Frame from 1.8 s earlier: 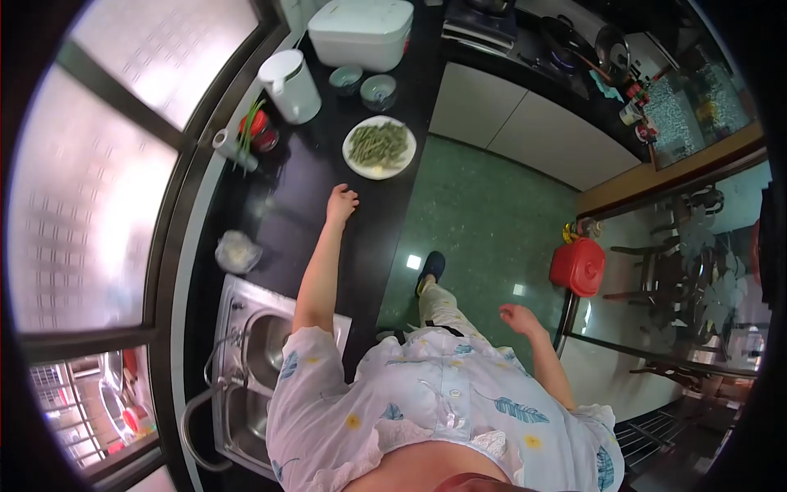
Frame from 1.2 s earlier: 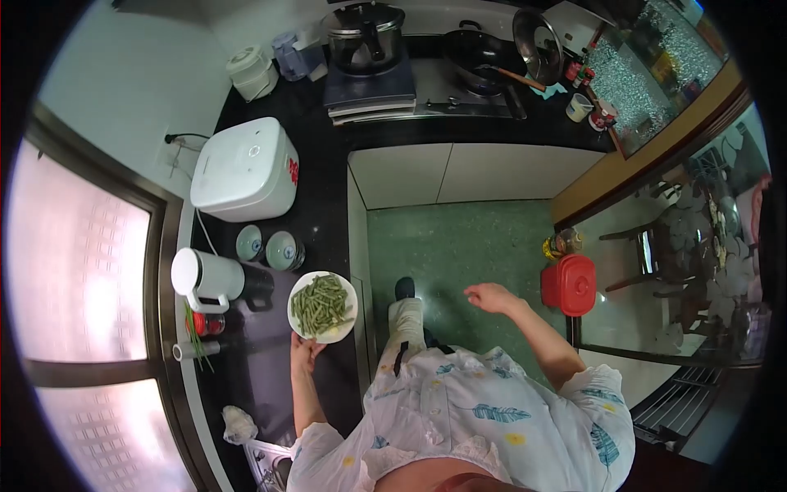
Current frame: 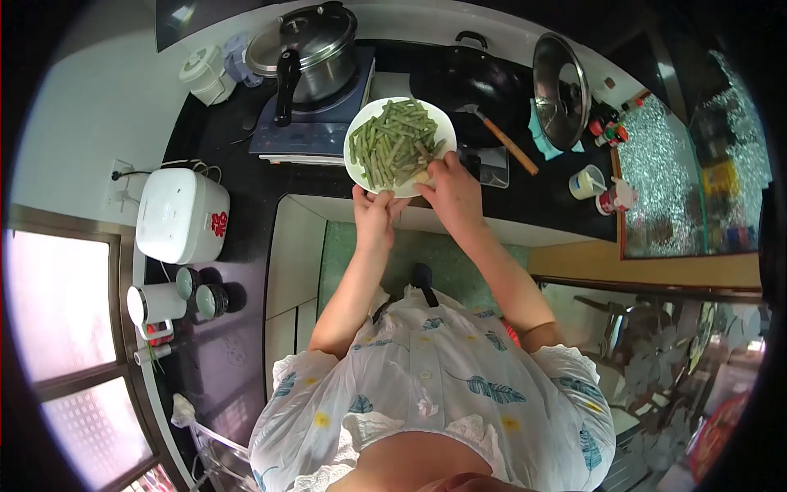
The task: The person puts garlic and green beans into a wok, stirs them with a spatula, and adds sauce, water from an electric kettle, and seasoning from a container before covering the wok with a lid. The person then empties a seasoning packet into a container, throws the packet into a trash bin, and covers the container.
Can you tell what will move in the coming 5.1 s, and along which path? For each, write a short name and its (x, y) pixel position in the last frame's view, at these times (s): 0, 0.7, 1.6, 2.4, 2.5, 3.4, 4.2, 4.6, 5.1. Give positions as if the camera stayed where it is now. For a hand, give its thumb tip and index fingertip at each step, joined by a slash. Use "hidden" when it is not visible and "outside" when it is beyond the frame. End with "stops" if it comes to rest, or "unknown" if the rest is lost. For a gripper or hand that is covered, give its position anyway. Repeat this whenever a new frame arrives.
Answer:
white plate: (400, 148) (398, 123) (403, 118) (407, 114) (406, 114) (412, 112) (411, 114) (409, 116) (395, 131)
cut green beans: (393, 143) (392, 121) (398, 116) (398, 111) (398, 111) (406, 109) (402, 111) (404, 113) (391, 129)
garlic pieces: (422, 177) (466, 112) (487, 93) stops
left hand: (390, 192)/(375, 178) (397, 154)/(381, 149) (400, 151)/(382, 141) (402, 145)/(387, 135) (401, 144)/(386, 135) (407, 141)/(392, 134) (407, 144)/(392, 136) (406, 145)/(391, 137) (386, 164)/(374, 154)
right hand: (422, 189)/(435, 172) (470, 114)/(476, 110) (452, 122)/(454, 117) (432, 119)/(433, 114) (433, 119)/(436, 113) (431, 132)/(438, 131) (430, 131)/(434, 128) (452, 119)/(455, 115) (513, 147)/(513, 128)

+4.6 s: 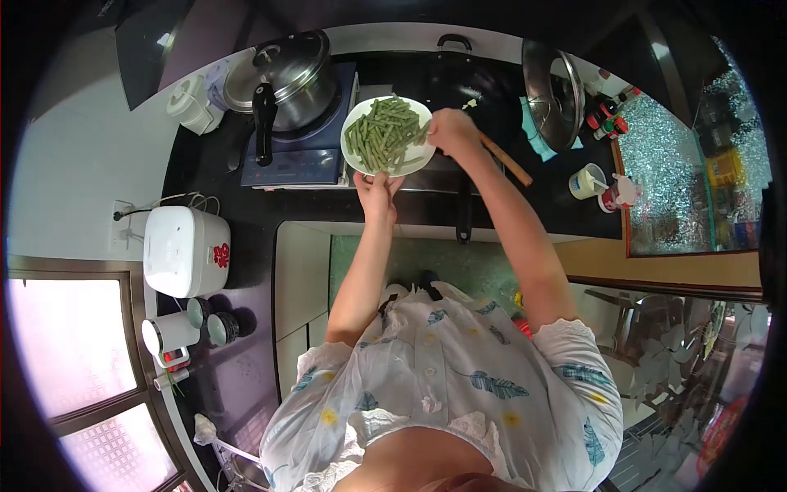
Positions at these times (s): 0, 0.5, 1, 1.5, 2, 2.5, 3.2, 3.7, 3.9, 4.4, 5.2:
white plate: (389, 138) (376, 157) (359, 194) (349, 204) (351, 206) (344, 208) (348, 206) (353, 207) stops
cut green beans: (384, 134) (372, 154) (354, 191) (344, 201) (348, 202) (339, 205) (343, 202) (349, 202) stops
garlic pieces: (470, 105) (470, 105) (461, 115) (453, 121) stops
metal spatula with wooden handle: (497, 151) (484, 135) (501, 118) (480, 130) (482, 132) (478, 123) (493, 133) (493, 149) (493, 149) (493, 149) (490, 129)
left hand: (386, 172)/(371, 163) (367, 196)/(354, 184) (343, 239)/(334, 221) (333, 251)/(322, 232) (332, 251)/(323, 230) (325, 256)/(317, 234) (327, 252)/(319, 230) (331, 253)/(323, 230) stops
right hand: (431, 138)/(435, 133) (502, 158)/(501, 137) (511, 146)/(515, 129) (498, 153)/(493, 129) (500, 157)/(494, 131) (495, 139)/(492, 128) (499, 161)/(503, 139) (471, 192)/(485, 187) (458, 191)/(460, 199) (452, 200)/(464, 198) (499, 153)/(502, 141)

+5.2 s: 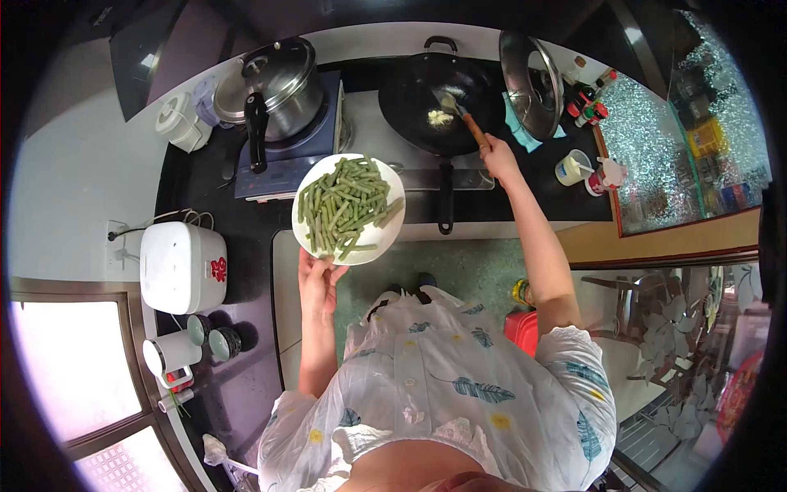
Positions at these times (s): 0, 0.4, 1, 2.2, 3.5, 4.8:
white plate: (348, 209) (350, 208) (349, 211) (349, 206) (398, 121) (385, 116)
cut green beans: (344, 205) (346, 204) (346, 209) (345, 202) (431, 123) (459, 89)
metal spatula with wooden handle: (471, 125) (465, 130) (460, 127) (466, 131) (481, 156) (481, 156)
left hand: (330, 257)/(321, 236) (331, 256)/(322, 234) (330, 257)/(322, 235) (328, 249)/(321, 228) (383, 148)/(373, 141) (364, 145)/(354, 136)
right hand: (481, 147)/(484, 136) (475, 151)/(478, 138) (468, 142)/(470, 130) (477, 152)/(479, 134) (425, 106)/(411, 103) (404, 97)/(393, 93)

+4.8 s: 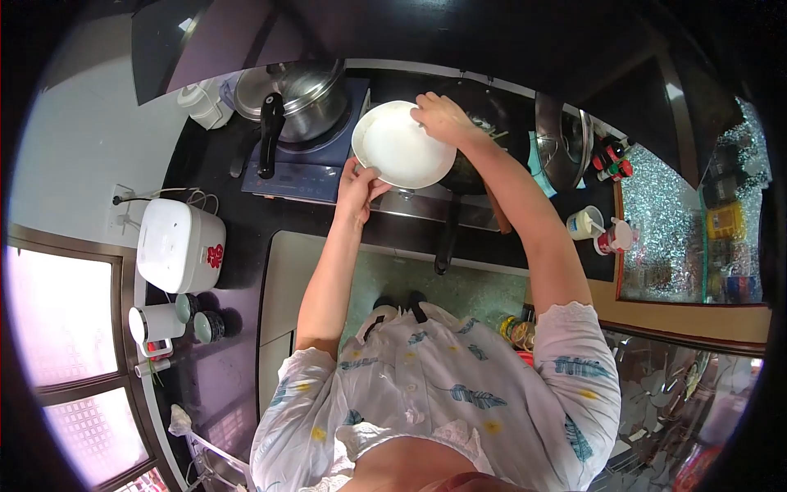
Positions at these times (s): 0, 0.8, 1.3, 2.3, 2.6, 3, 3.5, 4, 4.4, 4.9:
white plate: (403, 145) (314, 247) (227, 355) (216, 389) (213, 385) stops
cut green beans: (487, 128) (487, 128) (433, 142) (445, 133) (457, 149) (446, 152) (460, 133) (452, 132) (461, 130) (474, 154)
metal spatula with wooden handle: (496, 207) (501, 164) (456, 163) (437, 128) (478, 134) (464, 166) (499, 147) (488, 160) (484, 170) (511, 138)
left hand: (376, 171)/(369, 158) (295, 283)/(287, 264) (239, 388)/(229, 376) (230, 397)/(230, 392) (223, 391)/(226, 382) (231, 383)/(230, 382) (241, 355)/(243, 347) (443, 222)/(453, 227) (461, 230)/(467, 230) (460, 230)/(467, 230)
right hand: (429, 125)/(418, 118) (527, 178)/(524, 174) (464, 167)/(484, 153) (445, 122)/(469, 125) (488, 130)/(495, 145) (458, 177)/(484, 147) (518, 152)/(522, 148) (507, 159)/(508, 159) (489, 174)/(512, 156) (530, 141)/(533, 151)

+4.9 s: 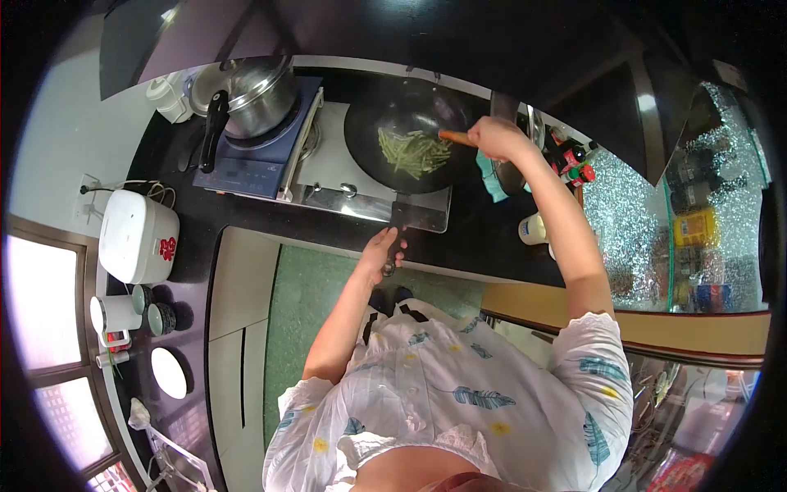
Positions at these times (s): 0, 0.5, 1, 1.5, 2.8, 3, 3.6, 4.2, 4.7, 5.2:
metal spatula with wooden handle: (451, 135) (455, 162) (453, 191) (453, 191) (453, 191) (453, 191) (453, 191) (453, 179) (461, 170) (457, 167)
clear glass sauce bottle: hidden hidden hidden (639, 51) (626, 213) (589, 241) (471, 248) (391, 195) (387, 178) (382, 163)
red bottle cap: hidden hidden hidden (662, 21) (667, 189) (626, 212) (531, 193) (454, 212) (486, 194) (484, 189)
left hand: (394, 228)/(403, 229) (394, 229)/(403, 231) (382, 222)/(377, 212) (470, 202)/(469, 191) (619, 242)/(628, 199) (568, 281)/(581, 234) (460, 281)/(470, 228) (392, 220)/(384, 178) (383, 198)/(379, 158) (373, 186)/(371, 147)
right hand: (469, 137)/(474, 148) (474, 164)/(471, 163) (531, 201)/(529, 206) (659, 39)/(661, 32) (667, 184)/(665, 179) (630, 216)/(628, 208) (540, 206)/(534, 199) (453, 217)/(463, 207) (501, 186)/(481, 196) (499, 183)/(481, 192)

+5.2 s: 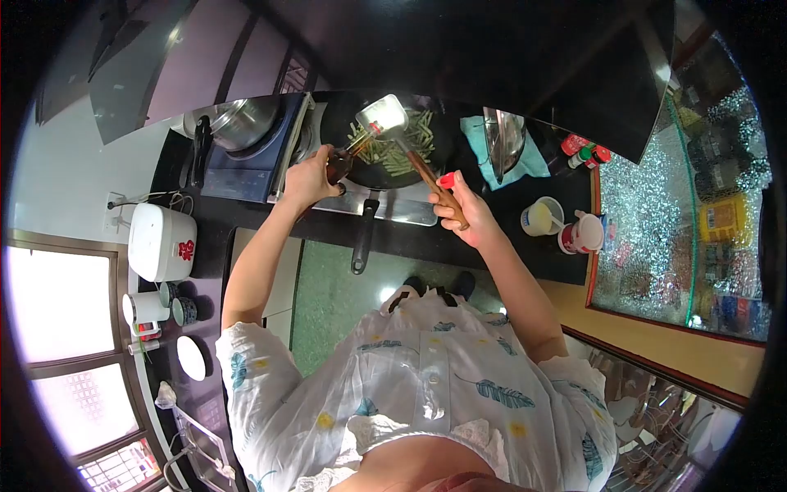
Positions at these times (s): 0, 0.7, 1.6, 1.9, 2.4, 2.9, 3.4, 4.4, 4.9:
metal spatula with wooden handle: (414, 160) (414, 160) (416, 144) (425, 129) (428, 126) (427, 128) (422, 122) (413, 123) (348, 187)
clear glass sauce bottle: (339, 165) (334, 157) (323, 171) (320, 178) (325, 179) (319, 184) (302, 210) (281, 368) (260, 445)
red bottle cap: (446, 181) (442, 178) (444, 154) (455, 140) (455, 134) (455, 139) (454, 139) (444, 132) (372, 196)
left hand: (334, 188)/(329, 150) (324, 180)/(322, 143) (334, 190)/(317, 154) (331, 194)/(313, 161) (336, 195)/(318, 162) (332, 201)/(315, 167) (319, 225)/(295, 192) (302, 360)/(265, 354) (276, 431)/(248, 432)
right hand: (460, 172)/(439, 185) (455, 170)/(435, 182) (457, 144)/(437, 158) (466, 131)/(448, 143) (469, 125)/(451, 140) (468, 130)/(444, 145) (463, 130)/(446, 146) (450, 125)/(437, 139) (368, 193)/(355, 213)

